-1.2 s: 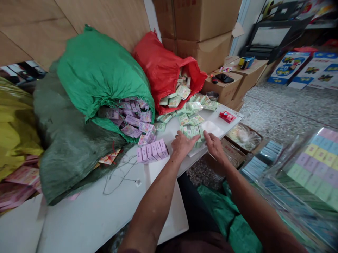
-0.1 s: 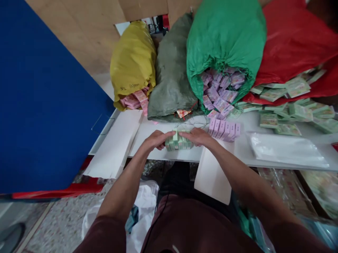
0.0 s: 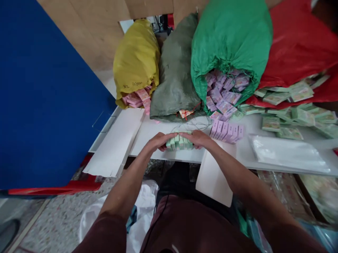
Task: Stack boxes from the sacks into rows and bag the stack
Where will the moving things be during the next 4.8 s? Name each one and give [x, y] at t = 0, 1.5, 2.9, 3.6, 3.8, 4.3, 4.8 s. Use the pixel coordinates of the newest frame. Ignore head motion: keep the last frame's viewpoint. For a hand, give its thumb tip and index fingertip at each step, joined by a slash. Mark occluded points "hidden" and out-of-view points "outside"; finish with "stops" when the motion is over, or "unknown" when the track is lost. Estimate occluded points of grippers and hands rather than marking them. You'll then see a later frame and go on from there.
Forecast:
row of green boxes: [179, 142] [166, 145] [172, 140] [173, 138] [174, 140] [173, 140] [223, 149]
left hand: [178, 133]/[169, 143] [153, 137]/[162, 146] [160, 136]/[160, 146] [166, 138]/[164, 133] [168, 150]/[165, 135] [168, 151]/[163, 135] [217, 142]/[211, 131]
right hand: [179, 132]/[191, 142] [164, 155]/[175, 137] [179, 137]/[188, 143] [177, 138]/[184, 143] [180, 149]/[183, 141] [179, 148]/[179, 140] [231, 149]/[236, 156]

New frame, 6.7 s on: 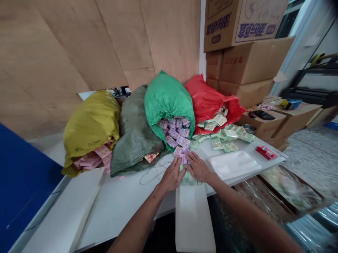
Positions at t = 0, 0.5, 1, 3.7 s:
row of green boxes: [189, 176] [188, 173] [201, 166] [201, 166]
red string: [152, 157] [152, 157] [152, 157] [168, 221]
grey-green sack: [134, 135] [134, 135] [134, 135] [127, 133]
left hand: [185, 170]/[183, 157] [187, 182]/[182, 173] [178, 173]/[175, 171] [151, 161]/[151, 160]

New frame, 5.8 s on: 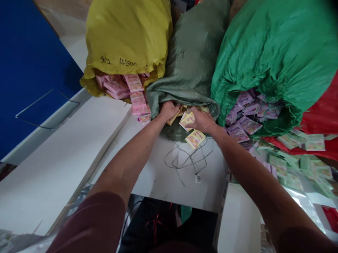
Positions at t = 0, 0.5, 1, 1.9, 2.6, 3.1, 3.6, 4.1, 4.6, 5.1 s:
row of yellow boxes: [188, 122] [206, 129] [194, 140] [201, 149] [165, 161] [169, 163] [167, 164] [163, 161] [163, 161] [166, 162]
right hand: [186, 126]/[190, 113] [207, 130]/[205, 127] [197, 148]/[194, 137] [197, 152]/[206, 134] [178, 167]/[179, 153] [172, 173]/[175, 157] [174, 184]/[178, 168] [173, 175]/[172, 158] [207, 124]/[204, 121] [179, 161]/[180, 164]

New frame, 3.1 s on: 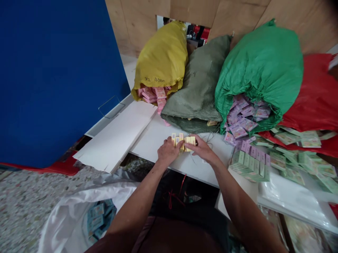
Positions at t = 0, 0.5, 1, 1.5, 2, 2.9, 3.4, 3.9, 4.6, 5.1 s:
row of yellow boxes: [183, 142] [182, 143] [179, 140] [179, 141] [181, 141] [179, 152] [190, 151] [196, 156] [176, 151] [184, 151]
left hand: [182, 141]/[172, 141] [183, 141]/[171, 139] [187, 143]/[168, 132] [187, 144]/[167, 132] [184, 140]/[167, 132] [175, 148]/[165, 154] [186, 158]/[178, 152] [191, 163]/[183, 157] [171, 155]/[168, 151] [177, 160]/[172, 148]
right hand: [185, 145]/[187, 139] [186, 156]/[189, 146] [186, 147]/[185, 140] [212, 120]/[210, 119] [190, 139]/[190, 144] [188, 151]/[189, 157] [199, 149]/[195, 150] [208, 152]/[203, 154] [184, 165]/[188, 154] [193, 160]/[194, 157]

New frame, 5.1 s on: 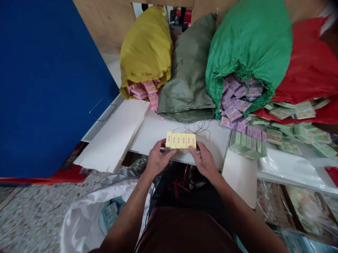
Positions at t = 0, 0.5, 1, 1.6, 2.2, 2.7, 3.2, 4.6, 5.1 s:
row of yellow boxes: [181, 141] [182, 143] [181, 143] [177, 144] [171, 162] [220, 183] [247, 156] [238, 158] [238, 158]
left hand: [175, 151]/[168, 140] [172, 149]/[165, 148] [171, 139]/[168, 151] [170, 157]/[163, 148] [165, 171]/[158, 167] [212, 191]/[202, 184] [249, 149]/[233, 152] [242, 166]/[242, 148] [247, 168]/[245, 147]
right hand: [191, 148]/[191, 145] [195, 142]/[192, 148] [193, 142]/[191, 147] [186, 156]/[189, 143] [178, 172]/[181, 161] [233, 199]/[231, 185] [263, 160]/[258, 170] unknown

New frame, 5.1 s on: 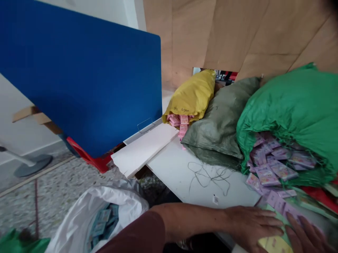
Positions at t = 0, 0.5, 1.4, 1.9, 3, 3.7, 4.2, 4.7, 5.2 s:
grey-green sack: [221, 123] [221, 123] [218, 117] [221, 113] [218, 119] stops
bunch of pink boxes: hidden hidden hidden hidden [176, 122] [172, 119] [176, 154] [172, 162] [175, 167]
bunch of pink boxes: hidden hidden hidden hidden [183, 122] [183, 126] [189, 127] [173, 153] [175, 156]
left hand: outside/[281, 235] [211, 194]/[211, 177] [185, 132]/[189, 132] [192, 130]/[192, 132] [178, 121]/[173, 120] [171, 120]/[168, 115] [174, 158]/[171, 153] [173, 152]/[170, 160] [174, 154]/[171, 160]

